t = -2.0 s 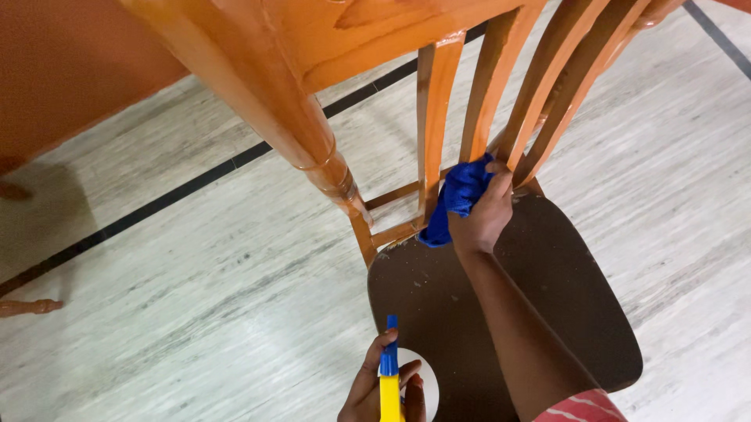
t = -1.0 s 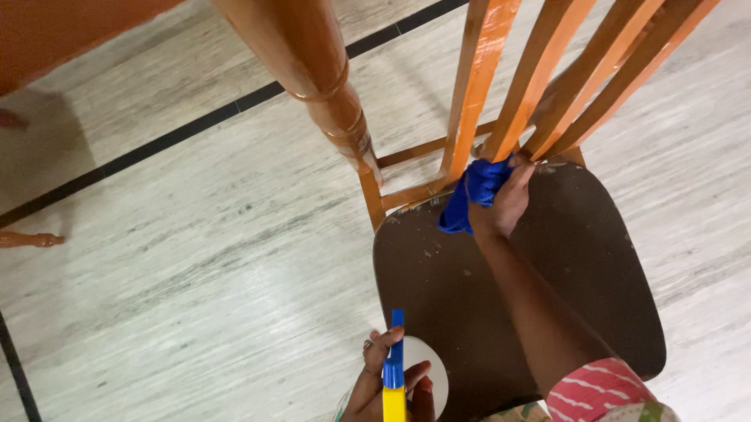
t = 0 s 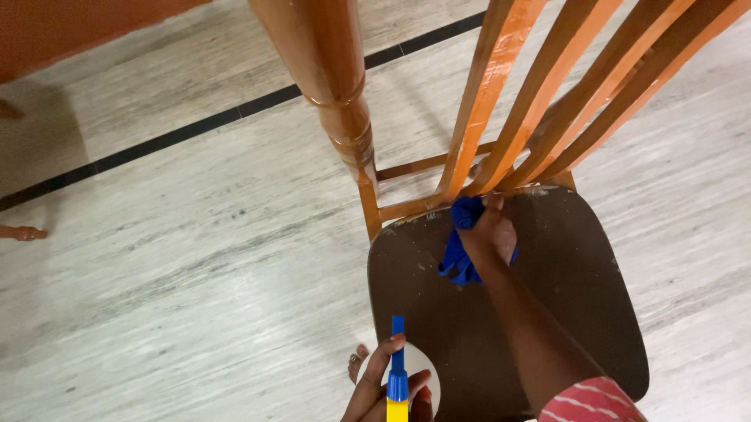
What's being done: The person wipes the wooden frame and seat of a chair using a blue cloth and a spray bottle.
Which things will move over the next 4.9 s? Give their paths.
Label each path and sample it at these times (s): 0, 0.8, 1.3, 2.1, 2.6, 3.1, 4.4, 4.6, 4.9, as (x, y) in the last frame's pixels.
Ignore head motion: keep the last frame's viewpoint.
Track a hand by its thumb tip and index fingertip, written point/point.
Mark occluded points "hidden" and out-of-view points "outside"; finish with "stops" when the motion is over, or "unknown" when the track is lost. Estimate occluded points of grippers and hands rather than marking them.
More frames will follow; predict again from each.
blue cloth: (462, 238) (483, 176) (517, 24) (492, 81) (471, 128) (470, 151) (458, 170) (459, 171) (473, 171)
spray bottle with yellow and blue trigger head: (398, 399) (373, 412) (362, 420) outside outside (315, 398) (358, 318) (360, 309) (367, 282)
left hand: (415, 381)/(402, 338) (394, 400)/(381, 350) (383, 402)/(372, 354) (384, 407)/(378, 354) (371, 400)/(369, 383) (362, 382)/(353, 376) (406, 323)/(376, 273) (395, 298)/(381, 270) (404, 294)/(377, 254)
right hand: (459, 220)/(489, 201) (451, 164)/(532, 126) (472, 22)/outside (474, 58)/(531, 55) (455, 95)/(510, 102) (464, 134)/(502, 136) (440, 150)/(484, 156) (442, 152)/(486, 158) (452, 160)/(493, 160)

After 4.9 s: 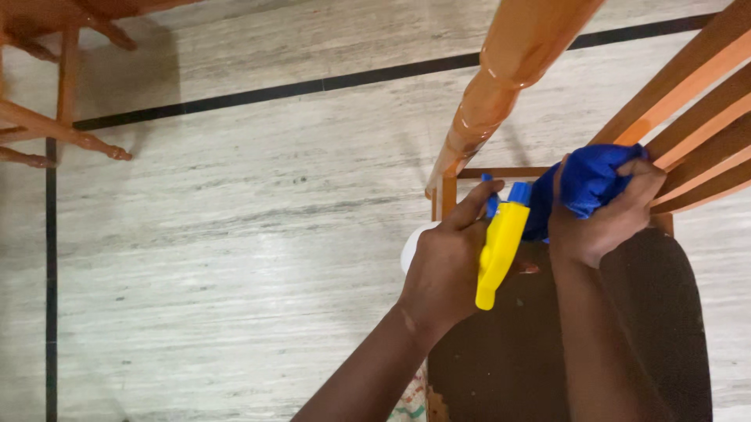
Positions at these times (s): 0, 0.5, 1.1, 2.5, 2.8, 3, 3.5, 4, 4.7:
blue cloth: (588, 183) (592, 182) (576, 188) (537, 216) (535, 229) (564, 265) (556, 285) (607, 332) (639, 371)
spray bottle with yellow and blue trigger head: (493, 252) (496, 267) (489, 274) (505, 289) (504, 286) (501, 287) (472, 304) (478, 365) (505, 385)
left hand: (528, 270)/(510, 230) (515, 285)/(521, 234) (505, 285)/(519, 244) (521, 303)/(537, 262) (520, 303)/(535, 265) (517, 304)/(529, 265) (499, 306)/(503, 284) (492, 377)/(502, 348) (496, 399)/(513, 365)
right hand: (567, 170)/(615, 176) (570, 174)/(628, 169) (552, 170)/(616, 176) (517, 209)/(559, 199) (505, 228)/(539, 209) (506, 236)/(534, 214) (493, 287)/(501, 256) (575, 364)/(575, 313) (579, 382)/(616, 344)

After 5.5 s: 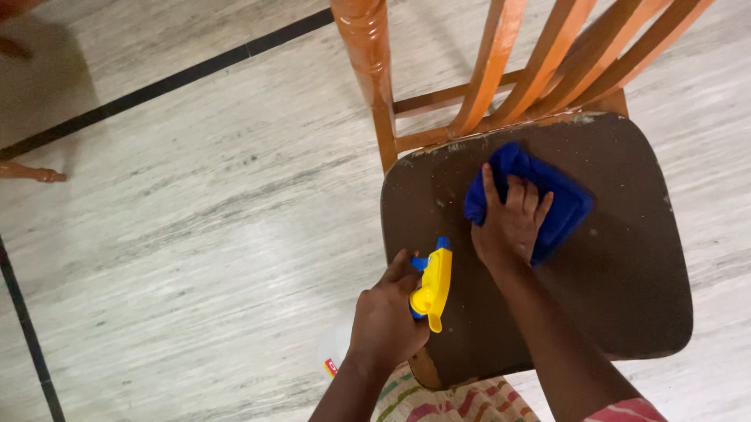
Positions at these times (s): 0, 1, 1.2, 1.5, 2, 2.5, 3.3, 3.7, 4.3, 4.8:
blue cloth: (534, 197) (624, 159) (587, 158) (533, 167) (439, 199) (478, 203) (632, 180) (631, 187) (562, 221) (468, 258)
spray bottle with yellow and blue trigger head: (421, 301) (434, 280) (431, 281) (428, 287) (423, 303) (428, 317) (434, 317) (432, 320) (426, 348) (417, 356)
left hand: (425, 315)/(425, 281) (428, 296)/(438, 262) (426, 297)/(437, 264) (426, 306)/(432, 273) (426, 319)/(430, 287) (436, 332)/(441, 299) (435, 329)/(439, 301) (431, 335)/(435, 306) (423, 366)/(434, 341) (402, 374)/(426, 354)
right hand: (475, 217)/(487, 166) (551, 178)/(581, 138) (519, 183)/(537, 144) (474, 191)/(485, 152) (409, 252)/(393, 213) (462, 261)/(439, 220) (563, 213)/(576, 170) (561, 219)/(576, 177) (501, 251)/(512, 209) (424, 305)/(427, 258)

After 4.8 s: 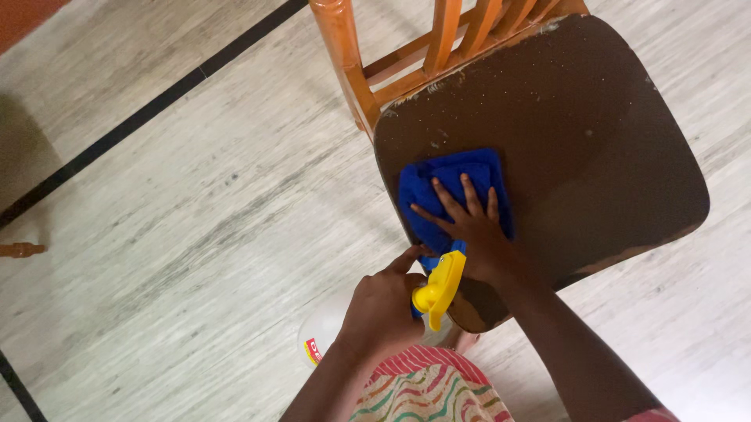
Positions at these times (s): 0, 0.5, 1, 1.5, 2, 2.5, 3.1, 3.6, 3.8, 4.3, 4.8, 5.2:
blue cloth: (453, 199) (458, 203) (558, 165) (633, 148) (616, 174) (554, 215) (482, 253) (489, 275) (519, 270) (612, 235) (660, 198) (657, 206)
spray bottle with yellow and blue trigger head: (422, 299) (428, 312) (456, 314) (462, 314) (450, 314) (446, 316) (439, 320) (434, 324) (441, 323) (437, 322) (442, 321) (436, 328)
left hand: (412, 318)/(432, 295) (435, 329)/(437, 305) (474, 335)/(465, 303) (470, 332)/(470, 302) (463, 328)/(461, 302) (442, 335)/(458, 306) (439, 338)/(444, 321) (431, 337)/(443, 322) (440, 340)/(451, 322) (446, 334)/(448, 317) (450, 342)/(450, 315) (445, 340)/(445, 320)
right hand: (422, 255)/(413, 209) (439, 260)/(421, 226) (522, 217)/(516, 178) (579, 192)/(582, 151) (552, 198)/(568, 174) (497, 243)/(511, 208) (446, 307)/(444, 264) (470, 334)/(459, 302) (496, 324)/(486, 290) (579, 274)/(580, 236) (616, 221)/(642, 187) (596, 225)/(620, 195)

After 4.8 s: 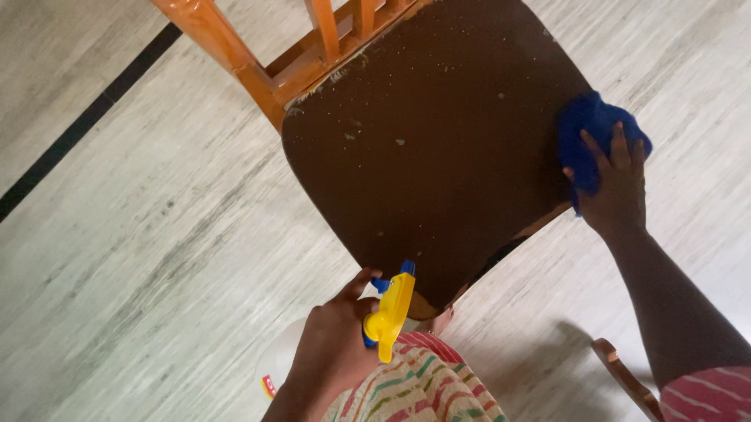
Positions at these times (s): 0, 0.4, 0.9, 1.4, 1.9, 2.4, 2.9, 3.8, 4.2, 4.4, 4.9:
blue cloth: (598, 143) (595, 152) (536, 190) (463, 224) (420, 235) (473, 161) (552, 81) (380, 156) (327, 160) (314, 149) (336, 88)
spray bottle with yellow and blue trigger head: (375, 326) (370, 334) (372, 339) (367, 343) (360, 342) (353, 334) (340, 346) (316, 358) (303, 357) (298, 355) (301, 339)
left hand: (386, 348)/(385, 316) (381, 347)/(381, 323) (378, 355)/(385, 328) (373, 357)/(380, 334) (375, 361)/(376, 331) (368, 351)/(369, 319) (354, 356)/(355, 330) (325, 363)/(327, 336) (311, 355)/(317, 332) (307, 356)/(312, 333) (309, 349)/(311, 321)
right hand: (559, 176)/(578, 135) (539, 185)/(558, 148) (491, 232)/(494, 192) (430, 280)/(420, 242) (424, 301)/(384, 264) (470, 218)/(440, 179) (533, 139)/(523, 91) (357, 213)/(346, 173) (323, 223)/(297, 187) (315, 208)/(286, 171) (362, 151)/(314, 105)

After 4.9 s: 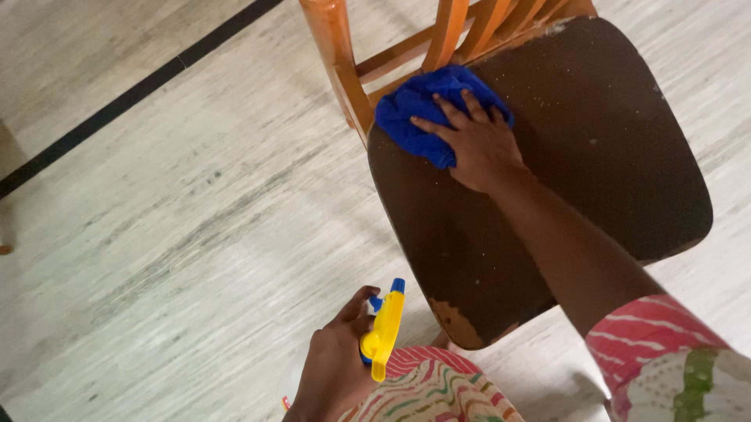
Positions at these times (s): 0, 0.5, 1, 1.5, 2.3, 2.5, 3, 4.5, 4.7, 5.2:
blue cloth: (440, 113) (558, 74) (615, 71) (656, 123) (682, 236) (659, 257) (583, 301) (428, 266) (408, 235) (366, 142)
spray bottle with yellow and blue trigger head: (372, 345) (377, 340) (387, 339) (399, 358) (423, 369) (427, 372) (417, 376) (333, 391) (302, 396) (257, 409)
left hand: (379, 356)/(382, 329) (386, 344)/(391, 318) (394, 345)/(396, 328) (408, 358)/(411, 345) (440, 380)/(435, 357) (442, 386)/(441, 357) (431, 382)/(430, 364) (351, 399)/(354, 377) (318, 400)/(324, 383) (278, 410)/(280, 386)
right hand: (447, 175)/(415, 123) (537, 139)/(524, 81) (597, 133)/(608, 71) (632, 162)/(659, 120) (656, 230)/(671, 236) (634, 253)/(646, 257) (569, 300)/(567, 298) (453, 250)/(443, 231) (430, 217)/(425, 200) (388, 119)/(368, 109)

